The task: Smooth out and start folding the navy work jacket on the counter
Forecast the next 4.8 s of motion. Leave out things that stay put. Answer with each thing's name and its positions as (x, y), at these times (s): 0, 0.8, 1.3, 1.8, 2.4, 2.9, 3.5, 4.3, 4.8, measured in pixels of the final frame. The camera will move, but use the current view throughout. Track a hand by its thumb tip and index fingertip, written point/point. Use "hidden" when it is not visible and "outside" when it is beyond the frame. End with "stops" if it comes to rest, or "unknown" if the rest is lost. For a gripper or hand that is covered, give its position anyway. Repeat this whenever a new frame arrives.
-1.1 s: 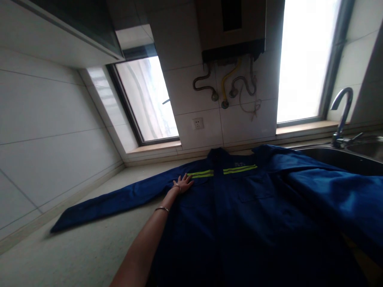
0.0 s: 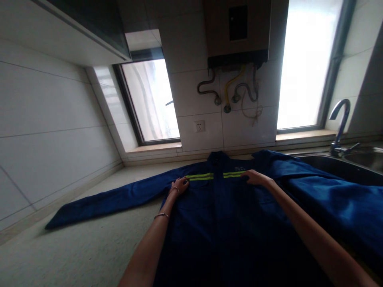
navy work jacket with yellow stripes: (227, 218) (229, 217) (228, 214) (227, 213) (226, 214) (226, 213) (226, 214) (225, 213) (221, 206)
left hand: (189, 182)/(189, 179) (239, 184)/(242, 183) (243, 183)/(244, 182) (244, 179)/(243, 178) (244, 178)/(244, 176) (239, 178)/(241, 176) (239, 177)/(240, 176) (238, 175)/(238, 172) (204, 181)/(200, 176)
right hand: (250, 181)/(241, 178) (246, 176)/(245, 177) (246, 175)/(245, 173) (245, 173)/(245, 171) (246, 170)/(245, 169) (246, 173)/(246, 171) (246, 176)/(243, 170) (246, 180)/(244, 174) (235, 165)/(233, 165)

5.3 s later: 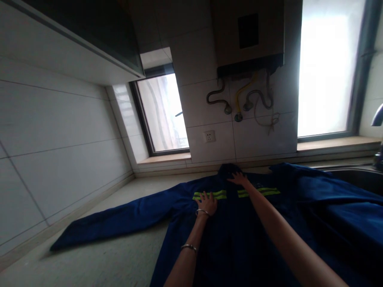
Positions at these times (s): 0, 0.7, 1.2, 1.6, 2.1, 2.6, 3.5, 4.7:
right hand: (229, 179)/(233, 174) (222, 175)/(225, 169) (219, 177)/(227, 174) (211, 176)/(210, 175) (219, 170)/(219, 169) (225, 169)/(224, 168) (211, 178)/(215, 172) (218, 183)/(225, 179)

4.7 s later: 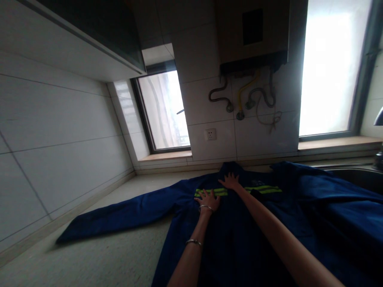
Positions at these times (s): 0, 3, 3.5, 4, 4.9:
navy work jacket with yellow stripes: (238, 227) hidden (248, 254) (249, 253) (250, 253)
right hand: (219, 181)/(226, 177) (259, 210)/(255, 207) (267, 213)/(255, 205) (269, 227)/(253, 212) (261, 226)/(256, 222)

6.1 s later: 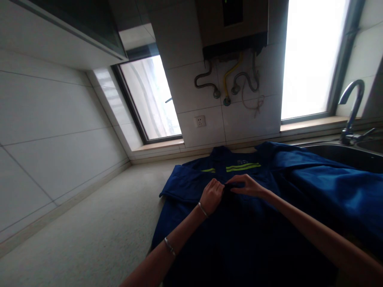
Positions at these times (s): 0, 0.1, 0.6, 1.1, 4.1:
left hand: (223, 189)/(225, 190) (222, 188)/(224, 189) (224, 189)/(225, 188) (226, 190)/(226, 190) (112, 187)/(111, 186)
right hand: (232, 190)/(227, 185) (232, 193)/(227, 185) (232, 188)/(228, 186) (233, 190)/(229, 188) (244, 176)/(240, 175)

